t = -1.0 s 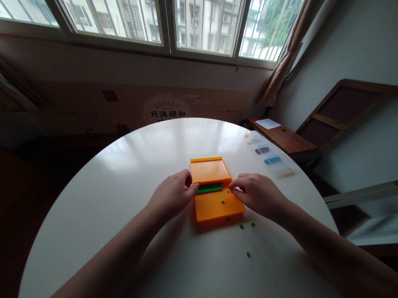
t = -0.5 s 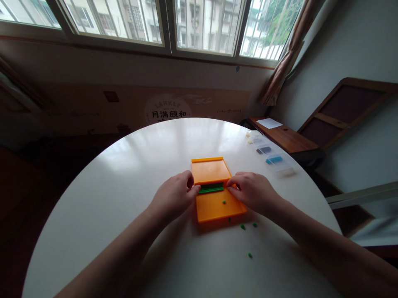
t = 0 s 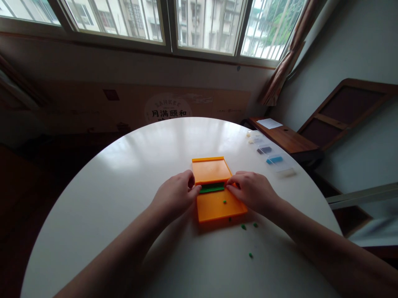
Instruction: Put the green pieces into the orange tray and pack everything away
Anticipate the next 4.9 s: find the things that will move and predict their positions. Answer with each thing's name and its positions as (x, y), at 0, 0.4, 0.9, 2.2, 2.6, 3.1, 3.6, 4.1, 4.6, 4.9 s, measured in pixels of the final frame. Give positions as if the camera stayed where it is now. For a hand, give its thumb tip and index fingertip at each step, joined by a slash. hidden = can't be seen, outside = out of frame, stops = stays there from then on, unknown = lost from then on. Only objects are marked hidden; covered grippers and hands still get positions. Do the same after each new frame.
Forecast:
small green piece: (225, 203) (225, 203) (225, 203) (225, 203) (225, 201) (227, 188) (226, 189) (225, 187) hidden hidden
right hand: (230, 185)/(229, 187) (229, 184)/(229, 185) (229, 184)/(228, 186) (233, 192)/(229, 194) (230, 202)/(227, 204) (234, 188)/(228, 188) (236, 191)/(228, 191) (236, 189)/(227, 189) stops

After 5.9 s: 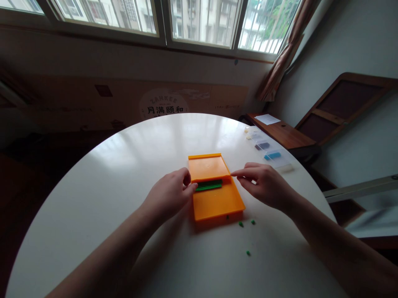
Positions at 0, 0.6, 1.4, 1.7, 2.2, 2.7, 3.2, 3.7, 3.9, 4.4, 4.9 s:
small green piece: (254, 223) (253, 222) (226, 186) (223, 185) (225, 187) (223, 186) hidden hidden hidden hidden hidden
right hand: (242, 180)/(231, 177) (262, 218)/(261, 226) (232, 188)/(228, 189) (227, 185)/(225, 187) (234, 187)/(226, 188) (235, 188)/(226, 187) (234, 186)/(225, 183) (234, 186)/(225, 182) (234, 187)/(224, 184) (238, 193)/(228, 191) (240, 219)/(241, 226)

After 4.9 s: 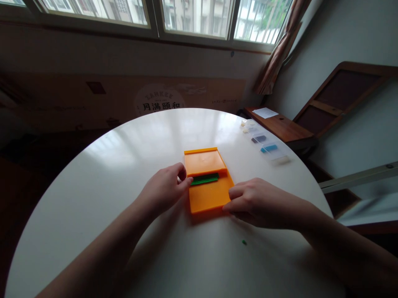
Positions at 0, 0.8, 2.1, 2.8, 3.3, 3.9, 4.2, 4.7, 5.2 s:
small green piece: (224, 209) hidden (223, 183) (219, 179) hidden hidden hidden hidden hidden
right hand: (235, 211)/(236, 217) (225, 218)/(232, 222) (225, 181)/(222, 182) (221, 178)/(222, 179) (221, 177)/(222, 179) (233, 188)/(230, 189) (247, 211)/(245, 220) (243, 213)/(246, 220) (244, 213)/(246, 220)

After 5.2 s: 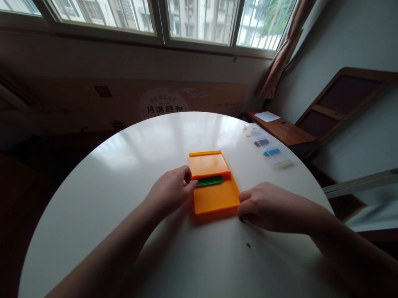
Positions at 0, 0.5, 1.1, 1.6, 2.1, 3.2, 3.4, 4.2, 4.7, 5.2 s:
small green piece: (239, 217) (233, 195) (225, 184) (224, 181) hidden hidden hidden hidden hidden hidden
small green piece: (242, 220) (242, 220) (242, 220) (242, 220) (242, 220) (242, 221) (242, 221) (218, 191) (219, 195) (222, 193)
right hand: (248, 215)/(250, 222) (239, 196)/(234, 198) (227, 183)/(227, 185) (225, 181)/(227, 184) (225, 181)/(227, 184) (251, 220)/(255, 226) (250, 219)/(255, 226) (222, 192)/(217, 194) (224, 195)/(220, 195) (227, 193)/(223, 194)

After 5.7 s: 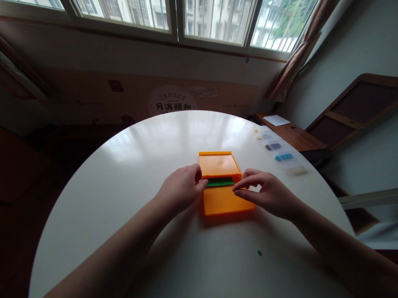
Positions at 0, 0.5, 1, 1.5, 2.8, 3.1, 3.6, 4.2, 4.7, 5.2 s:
left hand: (206, 182)/(200, 183) (230, 189)/(227, 190) (233, 198)/(239, 197) (237, 204)/(242, 203) (205, 178)/(199, 157) (205, 178)/(201, 158) (204, 181)/(203, 162) stops
right hand: (236, 193)/(232, 192) (242, 192)/(236, 191) (241, 198)/(235, 197) (245, 204)/(238, 201) (239, 189)/(235, 191) (245, 190)/(235, 190) (243, 186)/(235, 186) (243, 183)/(234, 181) stops

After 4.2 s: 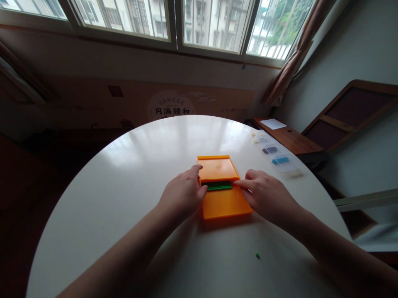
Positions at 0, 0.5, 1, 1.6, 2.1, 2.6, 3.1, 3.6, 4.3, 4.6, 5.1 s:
small green piece: (257, 257) (257, 257) (257, 257) (257, 257) (251, 228) (245, 203) (234, 191) (236, 192) hidden hidden hidden
right hand: (242, 187)/(233, 185) (241, 187)/(233, 186) (241, 187)/(233, 185) (268, 246)/(262, 253) (269, 251)/(272, 259) (253, 208)/(248, 210) (240, 193)/(235, 195) (242, 194)/(236, 196) (239, 184)/(236, 184) stops

